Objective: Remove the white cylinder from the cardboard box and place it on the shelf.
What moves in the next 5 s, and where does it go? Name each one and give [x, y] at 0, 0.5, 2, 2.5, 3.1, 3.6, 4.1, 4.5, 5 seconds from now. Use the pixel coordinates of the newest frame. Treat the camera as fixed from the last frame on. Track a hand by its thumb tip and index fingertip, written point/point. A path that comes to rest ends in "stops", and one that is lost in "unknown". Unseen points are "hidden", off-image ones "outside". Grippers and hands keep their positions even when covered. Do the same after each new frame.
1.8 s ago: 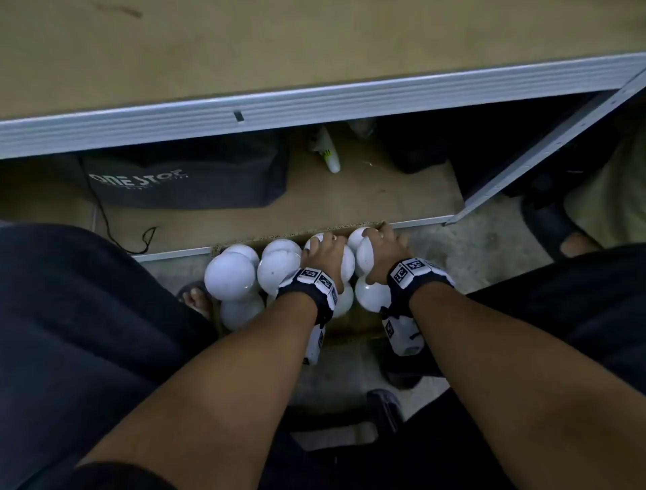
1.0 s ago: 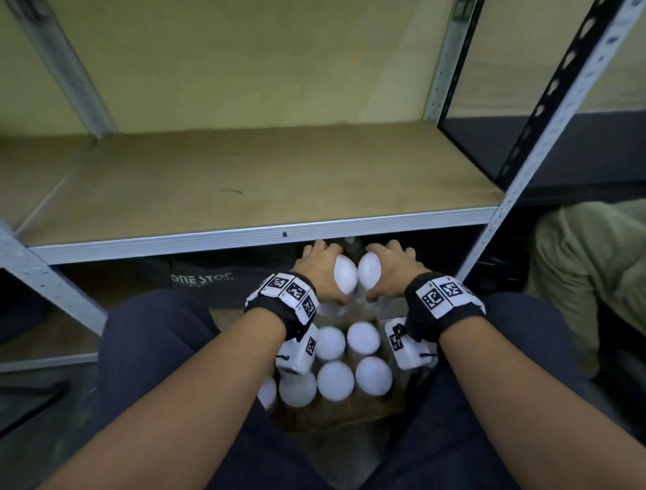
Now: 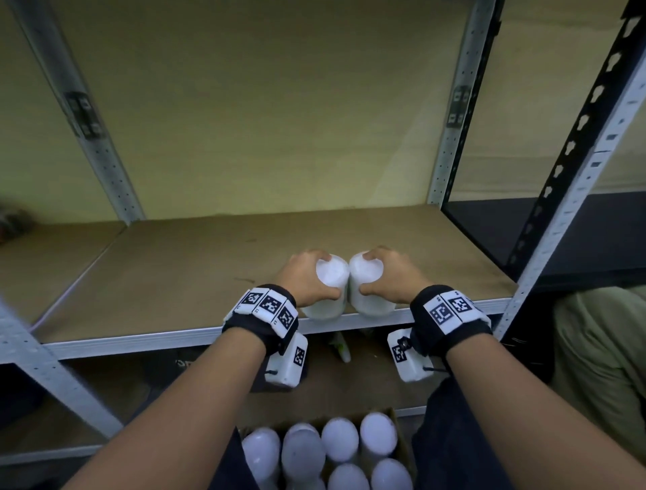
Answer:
white cylinder: [327, 286] [327, 285] [337, 233] [341, 211] [342, 204] [336, 204] stops
white cylinder: [369, 283] [370, 282] [366, 230] [365, 208] [365, 203] stops
left hand: [339, 292]/[329, 257] [339, 296]/[331, 261] [333, 229]/[338, 222] [337, 204]/[341, 201] [340, 197]/[342, 192] [333, 220]/[331, 204] [294, 298]/[291, 272] [267, 391]/[271, 363] [271, 469]/[274, 422]
right hand: [356, 292]/[362, 259] [363, 290]/[365, 252] [373, 224]/[368, 224] [371, 200]/[367, 201] [373, 194]/[367, 194] [361, 217]/[359, 206] [324, 289]/[322, 274] [301, 370]/[299, 353] [300, 449]/[301, 419]

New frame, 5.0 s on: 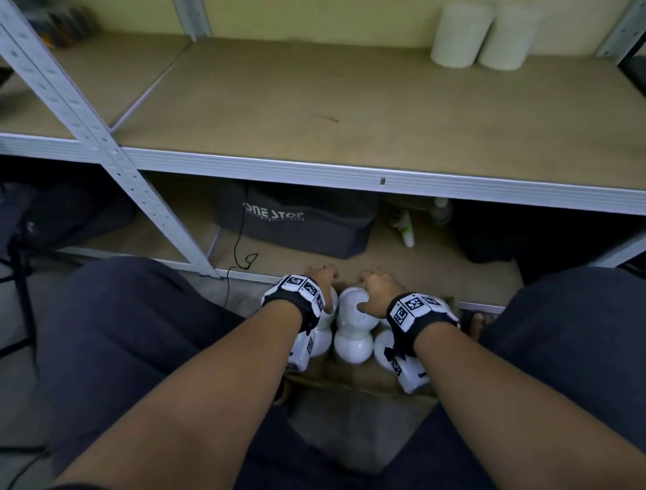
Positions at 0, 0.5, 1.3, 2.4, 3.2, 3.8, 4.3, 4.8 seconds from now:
white cylinder: [326, 303] [324, 299] [336, 259] [391, 119] [393, 116] [382, 79] [379, 52] [385, 39]
white cylinder: [356, 309] [352, 306] [375, 263] [446, 131] [447, 125] [427, 85] [419, 52] [422, 40]
left hand: [329, 313]/[335, 277] [324, 327]/[331, 286] [341, 281]/[347, 233] [409, 122]/[404, 84] [388, 105]/[403, 100] [373, 56]/[390, 56] [375, 28]/[386, 28] [385, 12]/[394, 12]
right hand: [358, 305]/[362, 281] [348, 336]/[352, 289] [370, 287]/[373, 231] [438, 133]/[451, 93] [467, 105]/[455, 101] [447, 64]/[440, 66] [435, 31]/[431, 34] [439, 11]/[435, 18]

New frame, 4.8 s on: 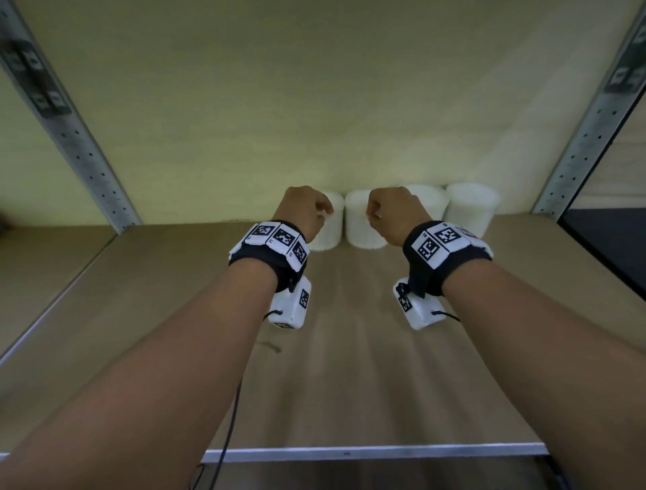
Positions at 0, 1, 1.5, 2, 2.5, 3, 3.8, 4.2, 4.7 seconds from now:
white cylinder: outside outside outside outside outside outside outside outside [365, 479]
left hand: [319, 213]/[329, 209] [339, 290]/[337, 257] outside/[410, 440] outside outside outside outside outside/[424, 480] outside/[369, 373]
right hand: [375, 210]/[372, 213] [412, 290]/[407, 260] [496, 484]/[484, 433] outside outside outside outside outside/[462, 485] outside/[438, 409]

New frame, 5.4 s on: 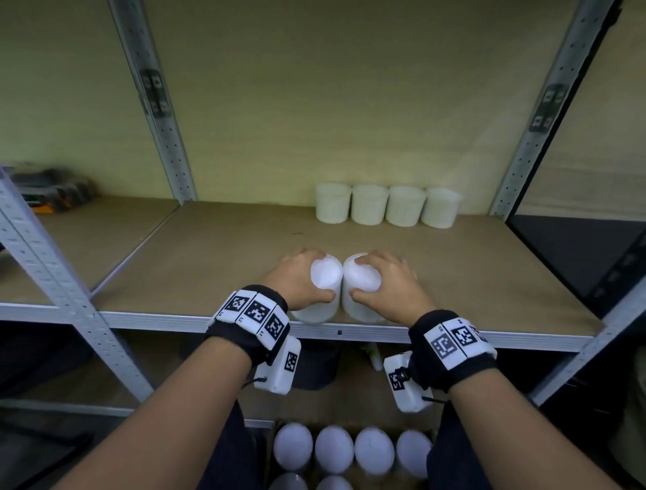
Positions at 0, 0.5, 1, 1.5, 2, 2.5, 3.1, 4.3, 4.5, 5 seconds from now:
white cylinder: [319, 288] [320, 288] [300, 276] [266, 241] [264, 211] [269, 200] [264, 198] stops
white cylinder: [363, 288] [366, 288] [342, 274] [301, 238] [292, 210] [294, 201] stops
left hand: [334, 295]/[324, 255] [324, 288]/[324, 274] [296, 273]/[303, 261] [261, 236]/[265, 229] [258, 204]/[260, 201] [261, 194]/[266, 190] [270, 214]/[272, 194] [299, 414]/[296, 394] [300, 446]/[298, 418] outside/[310, 457]
right hand: [350, 292]/[356, 262] [369, 286]/[367, 278] [342, 273]/[341, 267] [299, 234]/[300, 229] [290, 204]/[291, 203] [295, 193]/[295, 197] [304, 218]/[304, 210] [319, 393]/[319, 378] [326, 422]/[325, 408] outside/[329, 468]

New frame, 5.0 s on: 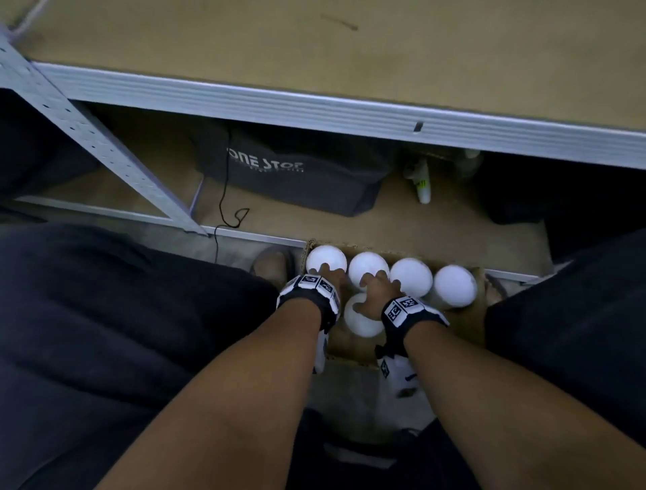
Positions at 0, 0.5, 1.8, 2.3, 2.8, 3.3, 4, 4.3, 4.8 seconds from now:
white cylinder: [323, 304] [327, 308] [359, 258] [412, 177] [476, 41] [467, 44] [483, 37] [530, 16] outside
white cylinder: [362, 315] [360, 310] [402, 266] [519, 188] [607, 38] [570, 42] [584, 40] [635, 22] outside
left hand: [334, 310]/[342, 275] [338, 316]/[340, 283] [368, 290]/[369, 227] [440, 207]/[447, 105] [529, 52]/outside [519, 46]/outside outside outside outside
right hand: [353, 306]/[361, 286] [339, 326]/[353, 296] [392, 285]/[396, 232] [485, 207]/[493, 126] [574, 42]/outside [553, 37]/outside [630, 20]/outside outside outside

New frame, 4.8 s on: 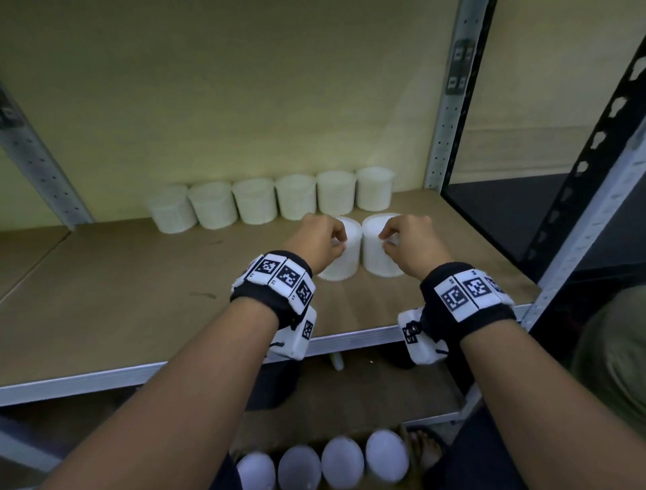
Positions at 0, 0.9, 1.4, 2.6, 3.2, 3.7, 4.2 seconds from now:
white cylinder: [340, 249] [353, 214] stops
white cylinder: [382, 245] [386, 208] stops
left hand: [343, 241]/[344, 237] [356, 204]/[356, 203] [361, 219]/[356, 198] [359, 428]/[354, 405] [354, 477]/[356, 447] [345, 477]/[359, 438] outside/[358, 441]
right hand: [389, 240]/[380, 237] [393, 200]/[387, 200] [397, 212]/[395, 194] [388, 425]/[389, 409] [385, 477]/[383, 435] [383, 473]/[374, 434] [383, 481]/[382, 442]

